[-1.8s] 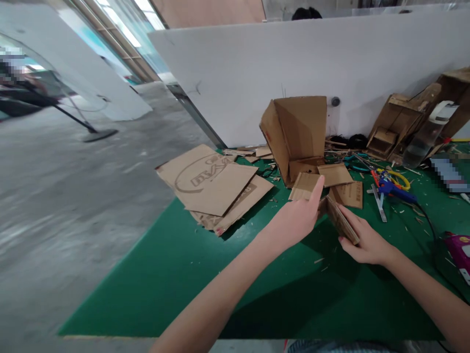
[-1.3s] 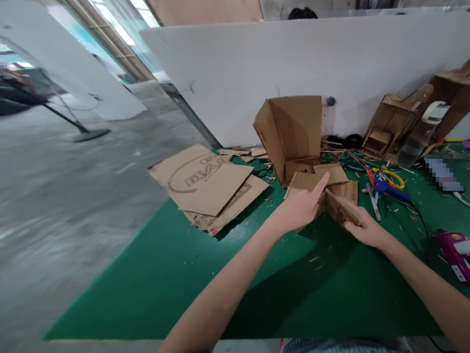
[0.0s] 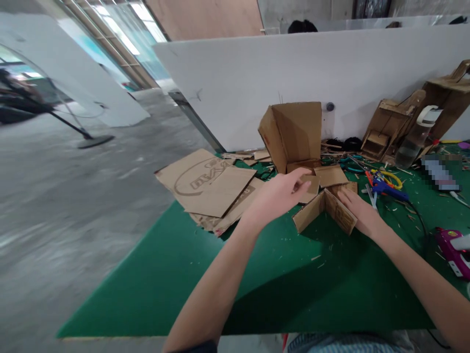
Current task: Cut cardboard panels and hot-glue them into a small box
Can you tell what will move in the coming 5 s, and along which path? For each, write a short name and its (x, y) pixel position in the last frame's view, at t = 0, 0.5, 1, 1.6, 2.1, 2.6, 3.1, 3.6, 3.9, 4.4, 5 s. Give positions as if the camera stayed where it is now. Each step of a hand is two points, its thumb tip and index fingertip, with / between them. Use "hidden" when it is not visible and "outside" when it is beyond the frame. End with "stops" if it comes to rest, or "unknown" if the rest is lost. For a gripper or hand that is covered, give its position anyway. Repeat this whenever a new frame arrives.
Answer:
L-shaped cardboard assembly: (326, 208) (326, 208) (326, 208) (326, 208) (326, 208) hidden hidden hidden hidden hidden (315, 231)
square cardboard panel: (345, 190) (345, 187) (355, 174) (340, 180) (322, 204) (320, 216) (325, 220) (324, 221) (325, 222) (338, 205) (337, 209)
left hand: (309, 185)/(312, 174) (307, 178)/(311, 177) (309, 177)/(311, 174) (322, 178)/(320, 163) (310, 190)/(300, 190) unknown
right hand: (345, 207)/(335, 196) (351, 200)/(341, 189) (370, 183)/(362, 175) (370, 188)/(366, 181) (344, 214)/(340, 187) (347, 222)/(338, 199) (351, 226)/(343, 210) (357, 224)/(343, 212) (358, 225)/(343, 220) (364, 199)/(346, 191) (361, 200)/(347, 191)

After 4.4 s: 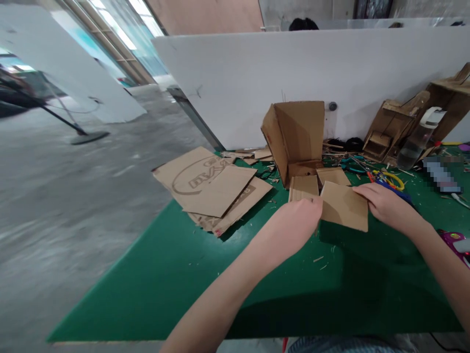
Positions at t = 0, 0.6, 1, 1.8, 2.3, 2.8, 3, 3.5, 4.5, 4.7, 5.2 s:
left hand: (311, 218)/(315, 215) (327, 202)/(331, 181) (328, 192)/(331, 187) (328, 194)/(333, 187) (329, 240)/(331, 176) (324, 240)/(330, 181) stops
right hand: (369, 200)/(351, 192) (366, 202)/(352, 192) (367, 201)/(352, 191) (366, 200)/(352, 187) (365, 200)/(351, 186) (364, 200)/(349, 186) (362, 201)/(348, 186) (363, 202)/(349, 186) (361, 202)/(350, 187) (361, 202)/(351, 186) (358, 206)/(352, 186)

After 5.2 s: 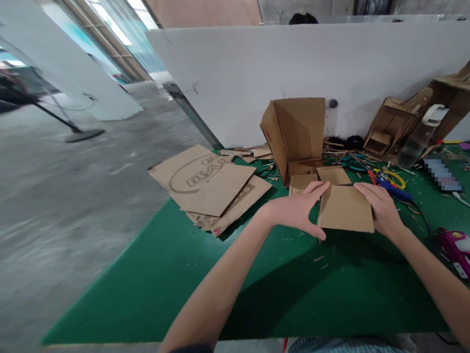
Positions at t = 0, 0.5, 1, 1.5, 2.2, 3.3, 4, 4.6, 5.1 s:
L-shaped cardboard assembly: (321, 233) (330, 203) (331, 202) (332, 201) (332, 200) (330, 205) (331, 201) stops
square cardboard panel: (346, 208) (379, 165) (319, 180) stops
blue hot glue gun: (390, 186) (387, 186) (385, 186) (384, 186) (384, 188) (359, 202) (363, 201) stops
left hand: (327, 241)/(332, 181) (324, 238)/(325, 171) (326, 243)/(332, 178) (327, 240)/(330, 177) (329, 240)/(326, 172) (311, 220)/(312, 206) (328, 226)/(323, 206) (325, 227)/(319, 219) (325, 226)/(319, 217)
right hand: (359, 205)/(353, 184) (377, 184)/(373, 179) (366, 174)/(360, 159) (396, 196)/(395, 185) (369, 195)/(364, 189) (350, 211)/(351, 219) (352, 208)/(352, 213) unknown

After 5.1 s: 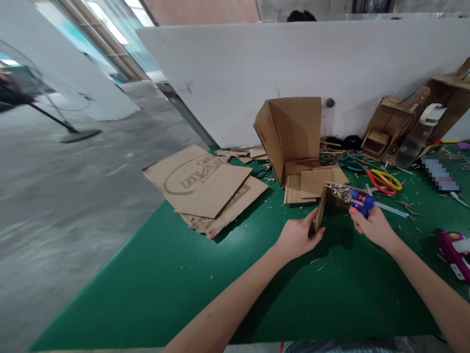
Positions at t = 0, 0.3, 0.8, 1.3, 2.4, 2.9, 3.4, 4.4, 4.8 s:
right hand: (348, 208)/(356, 219) (348, 206)/(356, 216) (349, 210)/(359, 222) (349, 213)/(360, 225) (349, 217)/(356, 225) stops

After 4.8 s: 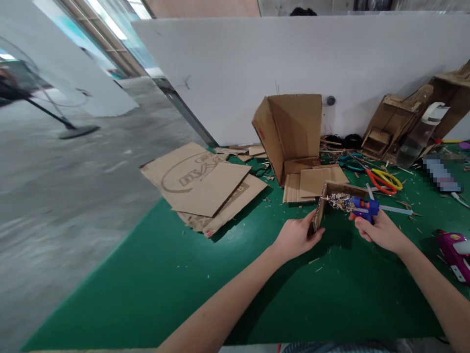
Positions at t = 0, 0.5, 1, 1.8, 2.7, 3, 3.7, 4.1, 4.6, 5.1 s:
blue hot glue gun: (362, 206) (362, 208) (363, 210) (364, 213) (362, 213) (363, 215) (363, 217) (364, 217) (383, 196) (390, 192)
left hand: (321, 229)/(315, 225) (321, 230)/(314, 227) (321, 230)/(316, 223) (322, 230)/(311, 232) (323, 232)/(311, 232) (323, 232)/(310, 233) (322, 232)/(309, 235) (323, 232)/(309, 234) (327, 248)/(317, 204) (330, 248)/(320, 189)
right hand: (351, 218)/(351, 222) (352, 222)/(358, 229) (351, 224)/(361, 230) (352, 226)/(364, 235) (353, 225)/(352, 230) (353, 228)/(359, 234) (353, 231)/(361, 238) (355, 230)/(352, 234) (367, 201)/(360, 197) (372, 193)/(369, 192)

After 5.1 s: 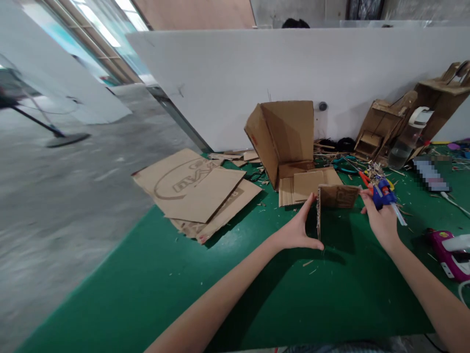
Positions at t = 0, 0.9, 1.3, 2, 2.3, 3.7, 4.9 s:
blue hot glue gun: (381, 193) (365, 207) (346, 212) (344, 209) (346, 209) (344, 217) (348, 216)
left hand: (323, 250)/(314, 192) (328, 250)/(304, 191) (329, 249)/(304, 190) unknown
right hand: (364, 195)/(362, 194) (350, 211)/(353, 208) (337, 221)/(340, 220) (335, 218)/(340, 219) (336, 218)/(341, 218) (333, 221)/(336, 224) (338, 220)/(343, 227)

